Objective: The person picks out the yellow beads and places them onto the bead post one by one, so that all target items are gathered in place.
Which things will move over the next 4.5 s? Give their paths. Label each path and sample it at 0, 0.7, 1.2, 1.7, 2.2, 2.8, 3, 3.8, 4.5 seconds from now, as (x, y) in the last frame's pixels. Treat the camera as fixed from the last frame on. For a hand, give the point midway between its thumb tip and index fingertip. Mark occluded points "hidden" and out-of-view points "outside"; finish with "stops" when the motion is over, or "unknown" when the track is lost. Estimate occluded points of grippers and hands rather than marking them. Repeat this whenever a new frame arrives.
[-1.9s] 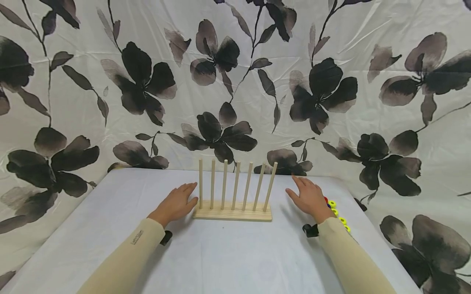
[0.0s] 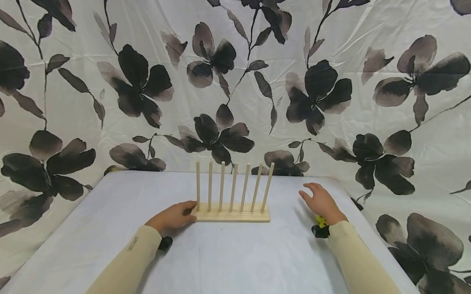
yellow bead: hidden hidden hidden hidden (307, 188) (301, 180) (300, 178) (293, 167) (283, 158)
right hand: (294, 188) (303, 196) (304, 199) (304, 201) (296, 186) (289, 179) (289, 178) (284, 167) (276, 157)

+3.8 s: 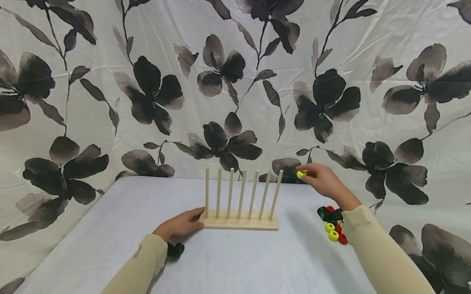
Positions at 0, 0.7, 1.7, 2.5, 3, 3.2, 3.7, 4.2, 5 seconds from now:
yellow bead: (301, 174) (291, 164) (274, 158) (259, 156) (247, 157) (243, 156) (231, 159) (219, 162) (208, 165)
right hand: (292, 173) (284, 163) (266, 157) (252, 155) (240, 156) (236, 156) (224, 158) (212, 162) (201, 164)

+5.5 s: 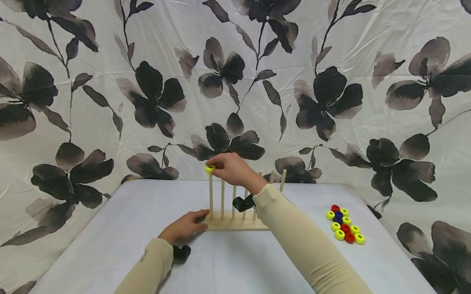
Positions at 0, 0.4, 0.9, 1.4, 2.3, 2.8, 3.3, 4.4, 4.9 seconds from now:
yellow bead: (210, 169) (210, 171) (209, 174) (212, 218) stops
right hand: (203, 168) (202, 170) (203, 171) (204, 170) (228, 167) (251, 167) (270, 169) (298, 185) (309, 194)

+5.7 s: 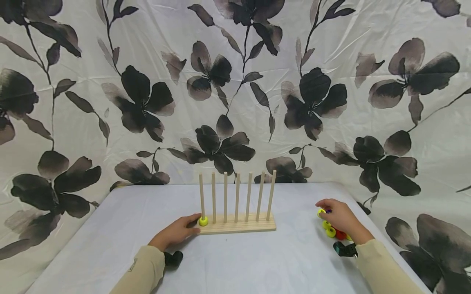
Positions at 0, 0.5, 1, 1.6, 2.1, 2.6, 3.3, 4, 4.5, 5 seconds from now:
yellow bead: (322, 212) (321, 213) (319, 213) (319, 213) (314, 208) (304, 200) (297, 191) (290, 182) (288, 176) (278, 168)
right hand: (309, 209) (310, 209) (312, 211) (312, 213) (305, 208) (294, 199) (287, 191) (282, 182) (280, 177) (271, 169)

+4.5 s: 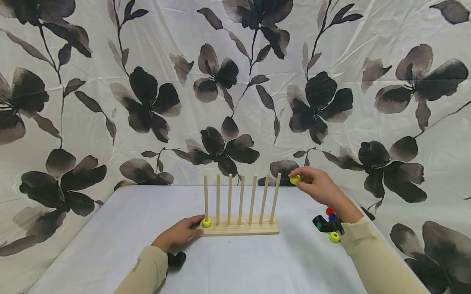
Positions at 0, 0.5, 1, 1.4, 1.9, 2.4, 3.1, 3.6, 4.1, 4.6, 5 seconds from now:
yellow bead: (294, 179) (285, 171) (270, 167) (259, 164) (249, 163) (237, 161) (221, 165) (211, 168) (206, 172) (205, 174) (207, 218)
right hand: (285, 179) (276, 171) (261, 168) (250, 165) (240, 164) (228, 162) (213, 166) (203, 169) (198, 172) stops

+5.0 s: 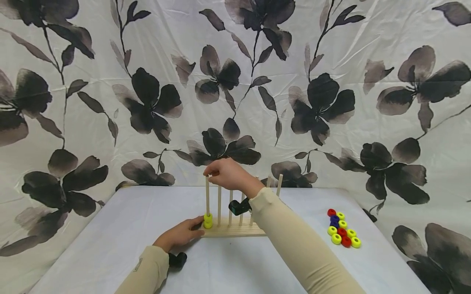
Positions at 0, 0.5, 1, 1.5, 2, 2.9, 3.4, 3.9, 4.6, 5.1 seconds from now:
right hand: (200, 177) (212, 171) (242, 163) (269, 168) (284, 179) (300, 205) (308, 217) (318, 228) stops

